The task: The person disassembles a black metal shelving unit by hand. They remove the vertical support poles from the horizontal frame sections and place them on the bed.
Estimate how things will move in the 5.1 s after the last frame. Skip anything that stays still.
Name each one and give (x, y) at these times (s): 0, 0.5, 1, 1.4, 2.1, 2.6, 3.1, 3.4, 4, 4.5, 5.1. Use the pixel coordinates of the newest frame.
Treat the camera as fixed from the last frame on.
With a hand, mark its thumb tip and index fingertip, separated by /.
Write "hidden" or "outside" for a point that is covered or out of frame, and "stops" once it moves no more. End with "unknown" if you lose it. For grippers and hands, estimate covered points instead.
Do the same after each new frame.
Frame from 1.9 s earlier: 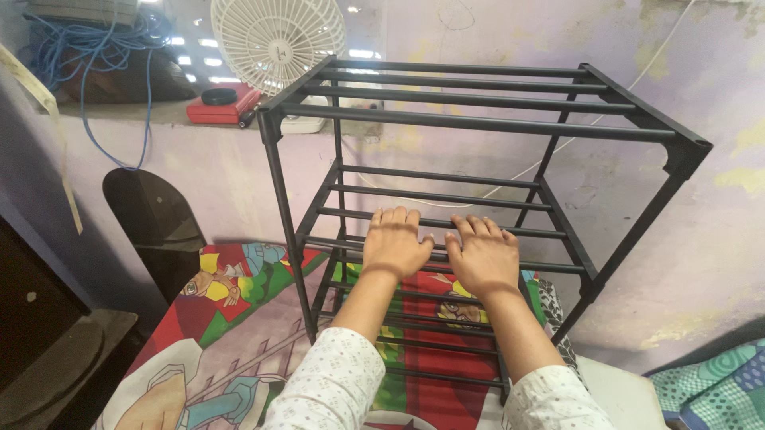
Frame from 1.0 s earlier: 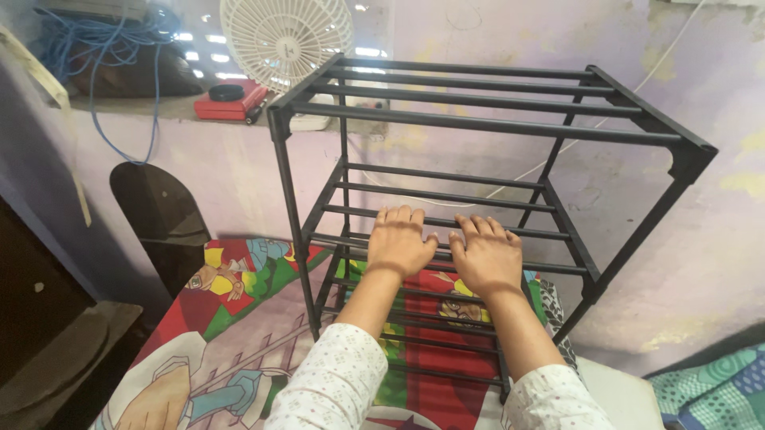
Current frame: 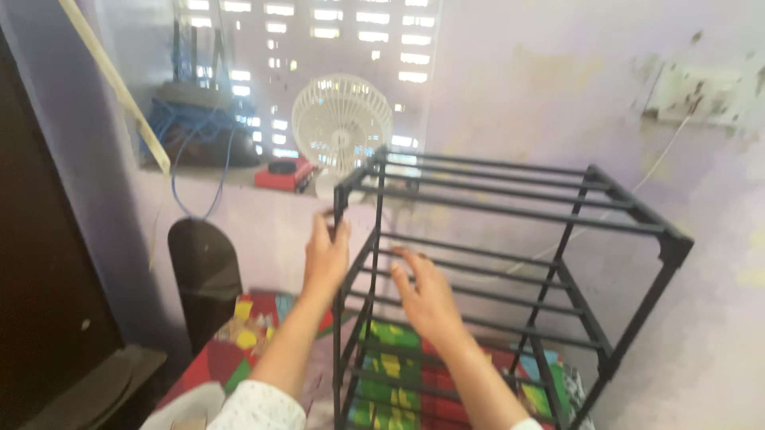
black metal pole: (338, 257) (355, 260) (349, 257) (349, 254) (346, 260) stops
black metal pole: (639, 317) (639, 317) (639, 317) (639, 317) (639, 317) (648, 336) (644, 313) (648, 307) (640, 308) (641, 317) (642, 324)
left hand: (346, 222)/(337, 215) (353, 217)/(360, 223) (352, 216)/(363, 220) (354, 216)/(367, 220) (387, 229)/(359, 199) (665, 271)/(663, 222) (714, 253)/(676, 238) (714, 242)/(686, 234) (708, 235)/(681, 234) (697, 244)/(670, 241) (703, 243)/(678, 241)
right hand: (396, 270)/(397, 250) (349, 219)/(361, 227) (336, 203)/(354, 203) (346, 202)/(362, 201) (445, 211)/(439, 211) (684, 274)/(660, 269) (658, 270)/(630, 276) (653, 269)/(632, 265) (646, 267)/(628, 265) (652, 273)/(635, 270) (655, 271)/(638, 273)

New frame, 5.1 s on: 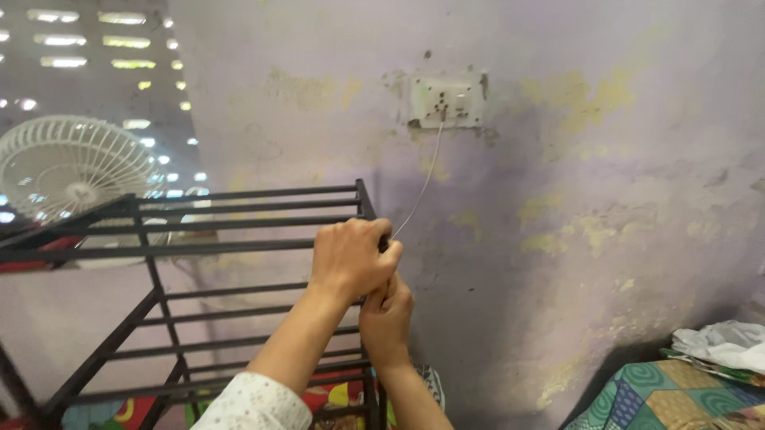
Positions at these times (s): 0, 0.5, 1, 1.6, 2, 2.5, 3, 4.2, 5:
black slatted shelf panel: (215, 217) (219, 219) (216, 214) (223, 224) (223, 224) (223, 224) (222, 222) (235, 237) (235, 237)
black metal pole: (377, 328) (381, 315) (385, 304) (399, 348) stops
black metal pole: (360, 209) (360, 209) (360, 209) (360, 209) (354, 238) (353, 232) (357, 226) (339, 246) (339, 246)
left hand: (395, 243)/(384, 244) (395, 242)/(379, 246) (398, 225)/(374, 227) (334, 276)/(324, 272) (345, 218)/(329, 215) (334, 202)/(334, 194) (343, 194)/(339, 182) (186, 293)/(201, 283) (67, 254)/(68, 234)
right hand: (376, 276)/(367, 280) (373, 276)/(365, 287) (395, 280)/(365, 295) (385, 252)/(381, 247) (357, 220)/(359, 211) (348, 205)/(338, 208) (349, 199)/(342, 205) (344, 232)/(324, 241) (106, 232)/(131, 228)

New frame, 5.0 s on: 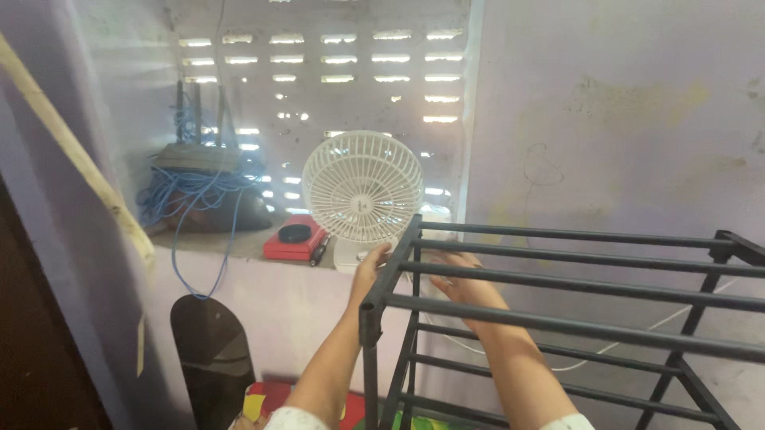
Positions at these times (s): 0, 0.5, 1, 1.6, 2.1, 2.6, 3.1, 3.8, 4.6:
black slatted shelf panel: (580, 275) (580, 275) (580, 275) (617, 288) (506, 201) (228, 319) outside outside outside
black metal pole: (371, 382) (371, 382) (371, 382) (371, 382) (371, 382) (371, 382) (371, 382) (397, 376) (404, 357)
black metal pole: (416, 272) (429, 276) (438, 272) (434, 273) stops
left hand: (395, 262)/(393, 241) (433, 246)/(440, 240) (434, 244)/(436, 233) (442, 246)/(463, 263) (322, 184)/(356, 195) outside/(89, 418) outside (408, 429)/(414, 393) (388, 395)/(381, 387)
right hand: (444, 249)/(445, 244) (450, 225)/(435, 227) (457, 216)/(442, 220) (600, 378)/(583, 305) (584, 240)/(566, 219) (238, 371)/(279, 321) outside (435, 405)/(435, 397) outside/(393, 414)

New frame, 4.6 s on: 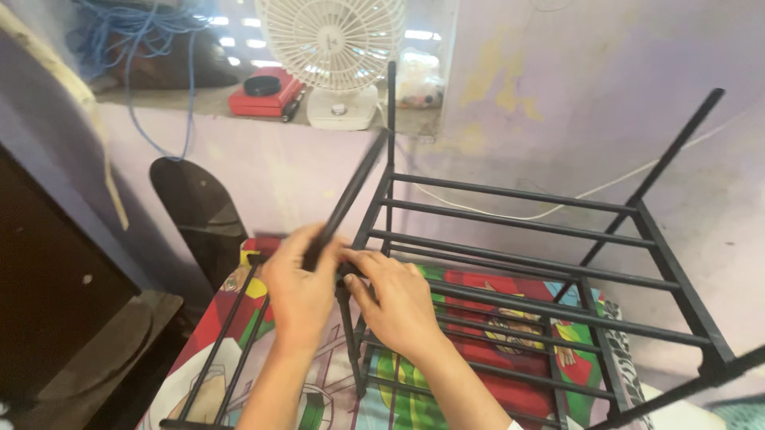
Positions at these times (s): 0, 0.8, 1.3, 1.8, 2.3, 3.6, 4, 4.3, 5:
black metal pole: (347, 201) (683, 245) outside outside (665, 189) (654, 195) (646, 195) (596, 166) (319, 127)
black metal pole: (744, 364) outside (749, 317) outside (592, 182) (584, 202) (580, 188) (531, 163) (345, 137)
black metal pole: (675, 146) (675, 146) (675, 146) (675, 146) (675, 146) (695, 134) (753, 80) (582, 168) (340, 117)
left hand: (336, 238)/(329, 231) (618, 299)/(668, 274) (728, 330)/(735, 300) outside/(749, 241) (651, 222)/(630, 223) (639, 226)/(616, 231) (632, 219)/(613, 225) (607, 171)/(591, 187) (354, 142)/(356, 136)
right hand: (349, 282)/(344, 254) outside outside/(754, 342) outside (758, 199)/(743, 184) (656, 179)/(659, 172) (696, 129)/(691, 119) (599, 222)/(593, 215) (398, 159)/(403, 140)

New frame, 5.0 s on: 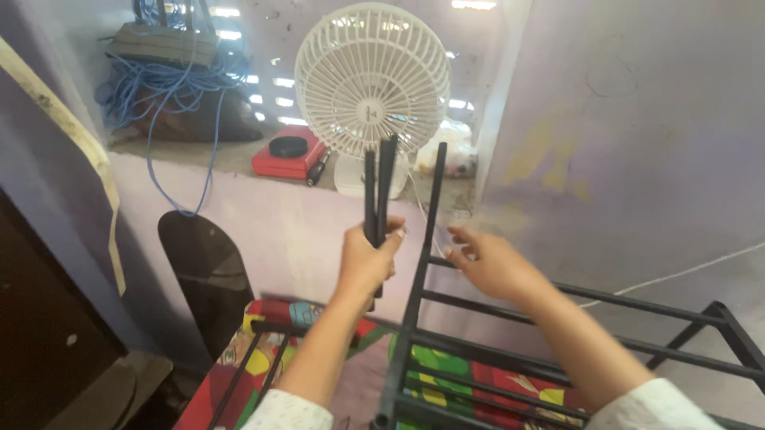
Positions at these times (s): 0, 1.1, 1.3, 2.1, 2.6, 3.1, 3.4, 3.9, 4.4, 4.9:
black slatted shelf panel: (574, 352) (574, 352) (574, 352) (574, 352) (574, 352) (574, 352) (574, 352) (547, 355) (575, 360) (575, 360)
black metal pole: (371, 221) (401, 171) (403, 198) (356, 397) hidden hidden hidden hidden hidden hidden
black metal pole: (382, 215) (408, 162) (410, 189) (363, 392) hidden hidden hidden hidden hidden hidden
black metal pole: (387, 203) (417, 151) (413, 178) (359, 407) hidden hidden hidden hidden hidden hidden
black metal pole: (435, 197) (430, 134) (418, 169) (372, 400) stops
left hand: (402, 232)/(403, 224) (442, 186)/(437, 179) (424, 216)/(421, 224) (370, 398)/(345, 378) (363, 365)/(378, 376) (371, 393)/(369, 353) (382, 399)/(383, 353) (390, 405)/(389, 351) outside/(534, 383) outside
right hand: (447, 252)/(450, 228) (441, 276)/(441, 258) (439, 278)/(440, 259) (438, 279)/(442, 258) (436, 378)/(441, 390) outside/(360, 407) outside/(366, 400) outside/(347, 428) outside outside

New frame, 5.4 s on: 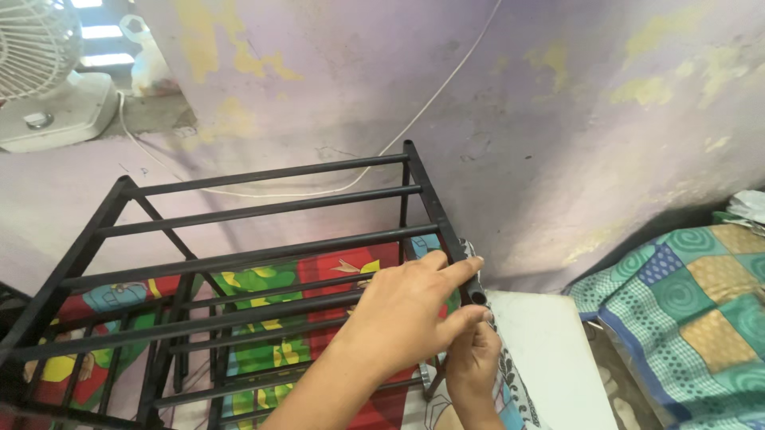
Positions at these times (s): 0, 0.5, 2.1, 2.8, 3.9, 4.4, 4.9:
black slatted shelf panel: (263, 233) (246, 225) (246, 225) (278, 237) (285, 277) (220, 217) outside
left hand: (485, 318)/(477, 265) (389, 323)/(393, 299) (32, 263)/(58, 246) (150, 206)/(164, 197) (168, 258)/(174, 241) (12, 234)/(23, 205) outside
right hand: (471, 318)/(450, 336) (427, 219)/(432, 196) unknown

